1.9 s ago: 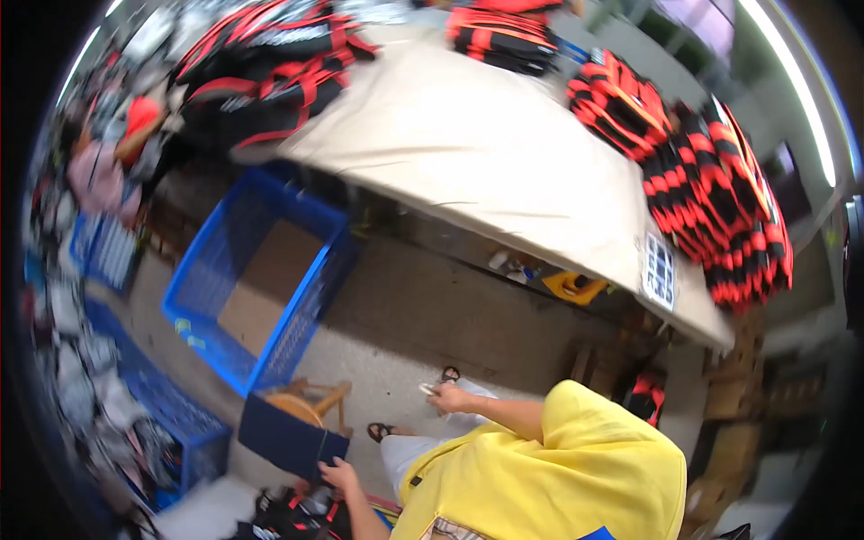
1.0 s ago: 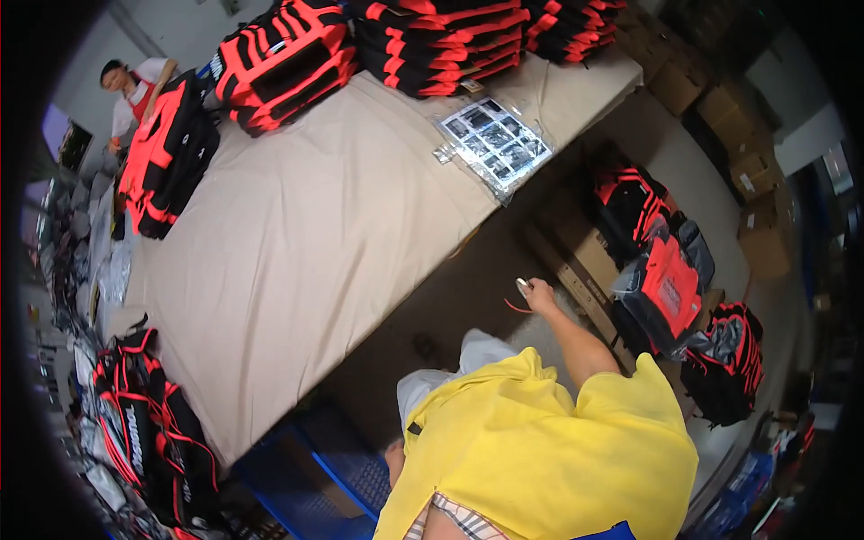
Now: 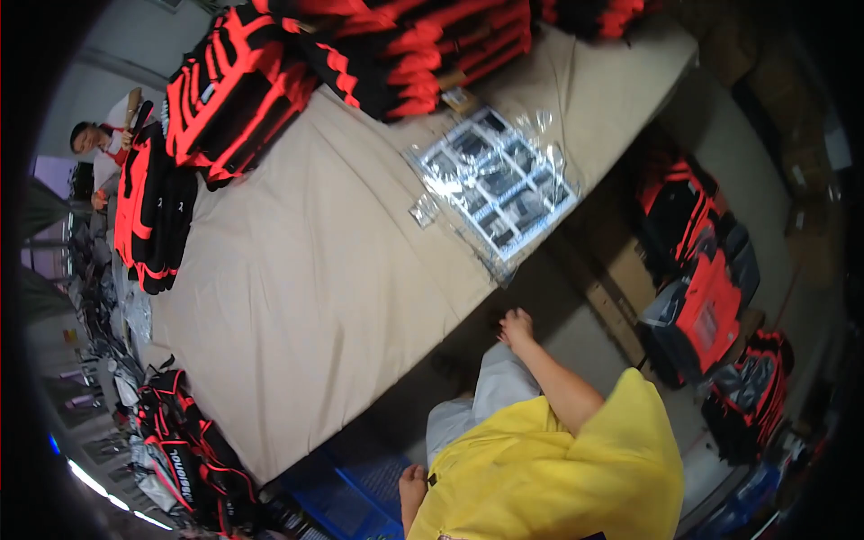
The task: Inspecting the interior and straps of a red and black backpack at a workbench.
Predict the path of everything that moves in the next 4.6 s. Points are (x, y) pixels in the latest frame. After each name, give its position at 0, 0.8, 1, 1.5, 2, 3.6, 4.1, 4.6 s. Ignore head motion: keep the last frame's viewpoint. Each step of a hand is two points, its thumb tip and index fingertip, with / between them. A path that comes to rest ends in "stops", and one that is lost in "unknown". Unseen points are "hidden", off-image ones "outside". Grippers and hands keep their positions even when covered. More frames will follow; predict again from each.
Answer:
red and black backpack: (171, 452) (171, 452) (171, 452) (171, 452) (171, 452) (170, 457) (237, 413) (230, 420)
left hand: (421, 467)/(421, 466) (478, 460)/(481, 459) (499, 460)/(502, 457) (405, 490)/(409, 485) (398, 478)/(404, 475) (136, 473)/(146, 469) (278, 430)/(308, 432) (244, 463)/(246, 459)
right hand: (507, 310)/(505, 314) (430, 250)/(425, 229) (383, 343)/(375, 326) (322, 421)/(327, 412) unknown

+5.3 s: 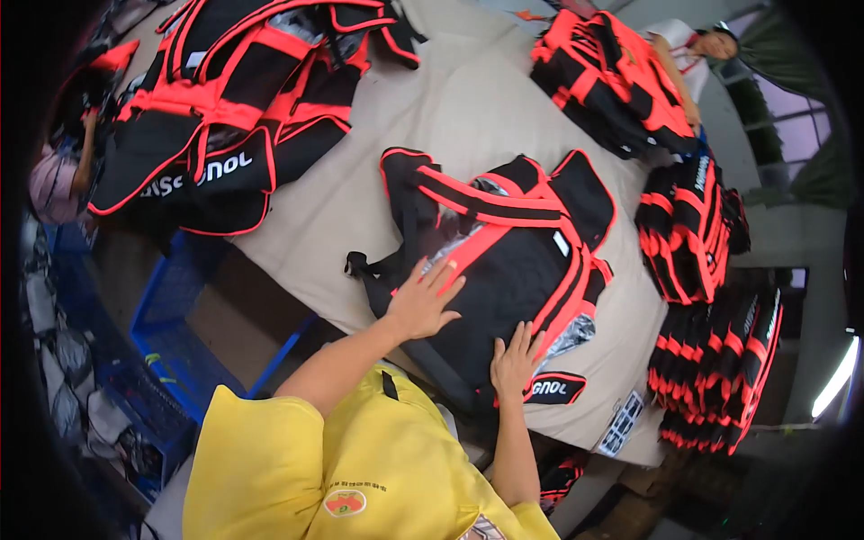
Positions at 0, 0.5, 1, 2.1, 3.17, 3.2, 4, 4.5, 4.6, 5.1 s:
red and black backpack: (497, 277) (494, 270) (492, 276) (493, 278) (508, 283) (501, 280) (507, 307) (523, 289) (520, 281) (507, 268)
left hand: (459, 315)/(462, 277) (450, 318)/(457, 282) (441, 313)/(452, 279) outside/(588, 536) (470, 321)/(461, 300) (472, 351)/(461, 332) (509, 394)/(505, 369) (459, 256)/(464, 245) (460, 277)/(466, 264) (394, 304)/(398, 296)
right hand: (497, 340)/(524, 324) (487, 337)/(511, 322) (481, 333)/(506, 317) (506, 333)/(515, 326) (701, 440)/(720, 273) (710, 415)/(725, 250) (538, 410)/(561, 393) (487, 293)/(485, 283) (480, 284)/(478, 276) (449, 309)/(467, 311)

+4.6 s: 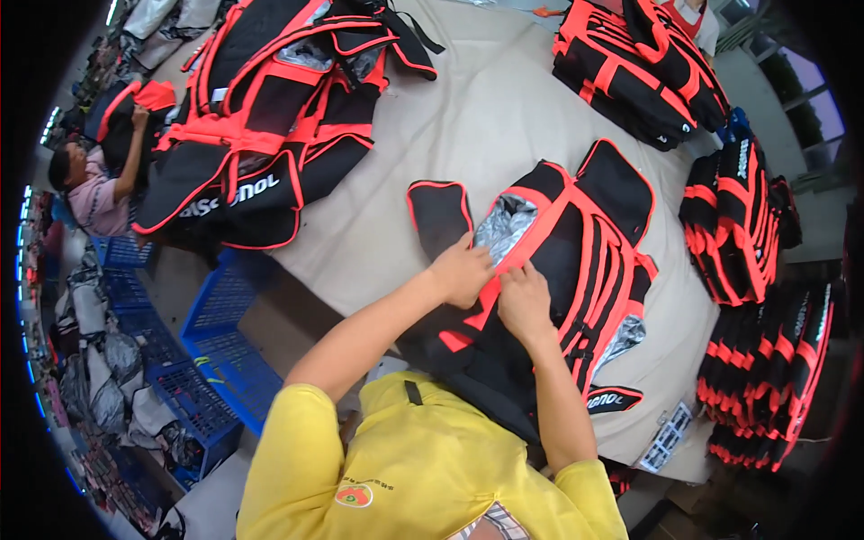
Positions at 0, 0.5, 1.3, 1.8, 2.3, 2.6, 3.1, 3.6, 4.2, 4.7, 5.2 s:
red and black backpack: (547, 286) (530, 272) (531, 263) (528, 256) (521, 249) (532, 277) (538, 276) (533, 289) (535, 288) (533, 294) (550, 285)
left hand: (483, 284)/(490, 271) (415, 311)/(420, 304) (376, 305)/(379, 294) (376, 303)/(378, 292) (382, 256)/(378, 246) (506, 221)/(499, 239) (504, 261)/(507, 243) (476, 316)/(494, 288) (512, 283)/(513, 281) (527, 277)/(512, 288) (544, 236)/(540, 212)
right hand: (505, 291)/(504, 283) (471, 317)/(490, 318) (473, 315)/(486, 307) (470, 315)/(483, 305) (536, 269)/(541, 258) (562, 255)/(569, 249) (545, 249)/(564, 238) (569, 254)/(581, 241) (565, 250)/(573, 241) (557, 351)/(574, 327) (521, 372)/(547, 352)

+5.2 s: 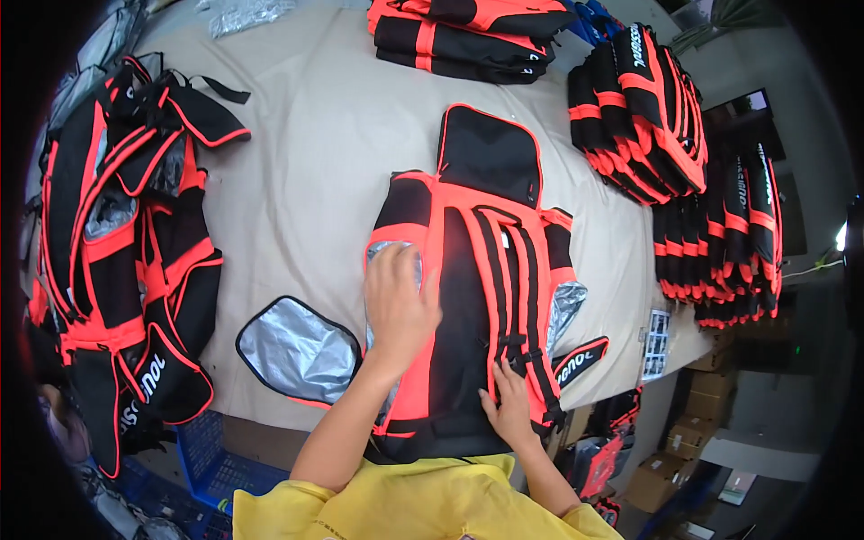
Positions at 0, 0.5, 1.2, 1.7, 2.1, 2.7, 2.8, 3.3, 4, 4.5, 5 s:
red and black backpack: (466, 310) (469, 302) (465, 285) (469, 284) (469, 288) (462, 303) (465, 304) (464, 305) (466, 306) (461, 308) (471, 312)
left hand: (434, 274)/(417, 249) (421, 278)/(416, 247) (424, 282)/(417, 250) (425, 282)/(419, 248) (423, 277)/(418, 248) (405, 281)/(393, 251) (406, 281)/(393, 252) (405, 275)/(396, 245) (409, 275)/(396, 247) (419, 269)/(415, 241) (449, 295)/(430, 277)
right hand: (482, 394)/(497, 365) (518, 307)/(519, 308) (475, 188)/(482, 171) (412, 184)/(410, 185) (523, 160)/(534, 165) (514, 276)/(515, 277) (515, 277)/(516, 279) (523, 269)/(524, 270) (524, 264)/(520, 262) (549, 243)/(547, 238) (494, 387)/(499, 366)

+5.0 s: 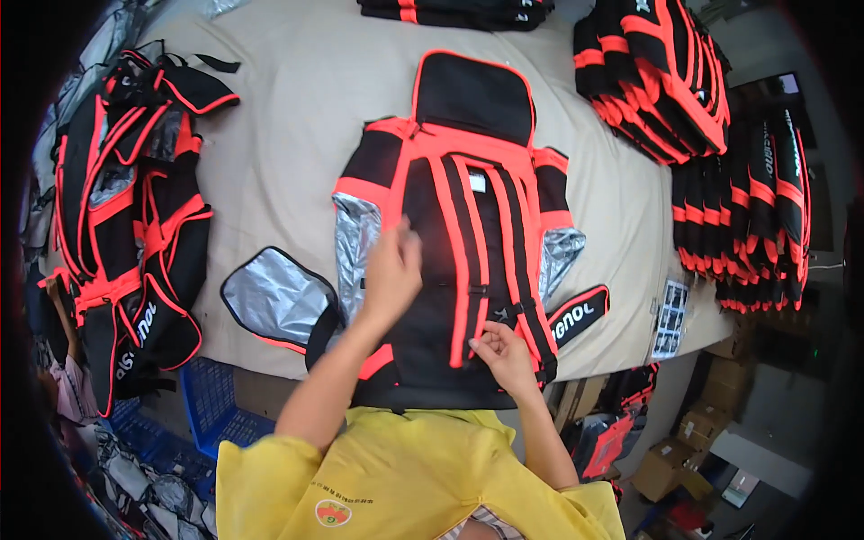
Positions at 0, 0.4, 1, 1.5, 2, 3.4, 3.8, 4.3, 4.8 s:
red and black backpack: (452, 263) (442, 253) (443, 250) (435, 250) (425, 252) (396, 313) (385, 323) (431, 340) (449, 351)
left hand: (420, 241)/(404, 224) (475, 326)/(433, 284) (400, 148)/(374, 142) (335, 153)/(374, 158) (445, 302)/(447, 311) (443, 353)/(433, 331) (443, 356)/(420, 341) (441, 397)/(450, 409) (417, 430)/(434, 431)
right hand: (473, 346)/(482, 324) (473, 330)/(479, 302) (444, 302)/(457, 271) (441, 306)/(452, 279) (455, 291)/(457, 261) (465, 278)/(440, 263) (479, 261)/(446, 251) (475, 236)/(450, 233) (482, 290)/(453, 292)

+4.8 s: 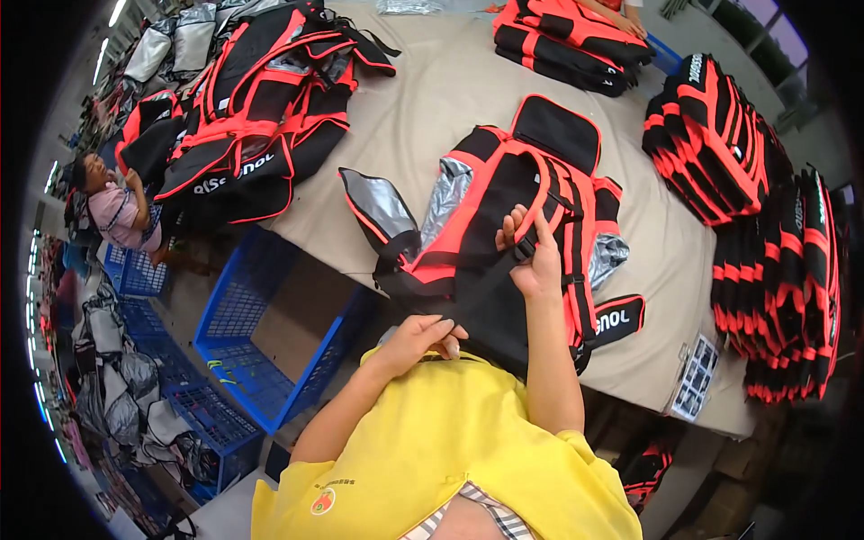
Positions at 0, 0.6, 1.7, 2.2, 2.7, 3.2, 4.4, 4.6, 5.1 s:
red and black backpack: (506, 250) (511, 241) (514, 238) (528, 241) (540, 236) (532, 233) (502, 219) (481, 211) (508, 202)
left hand: (449, 322)/(461, 338) (449, 264)/(439, 236) (455, 250)/(459, 221) (457, 288)/(458, 273) (554, 303)/(563, 264) (485, 284)/(476, 267) unknown
right hand: (543, 212)/(522, 210) (593, 187)/(569, 175) (575, 233)/(568, 222) (577, 288)/(568, 274) (589, 283)/(557, 258) (581, 269)/(556, 255) (579, 247)/(556, 238) (550, 219)/(524, 213) (525, 212)/(496, 207)

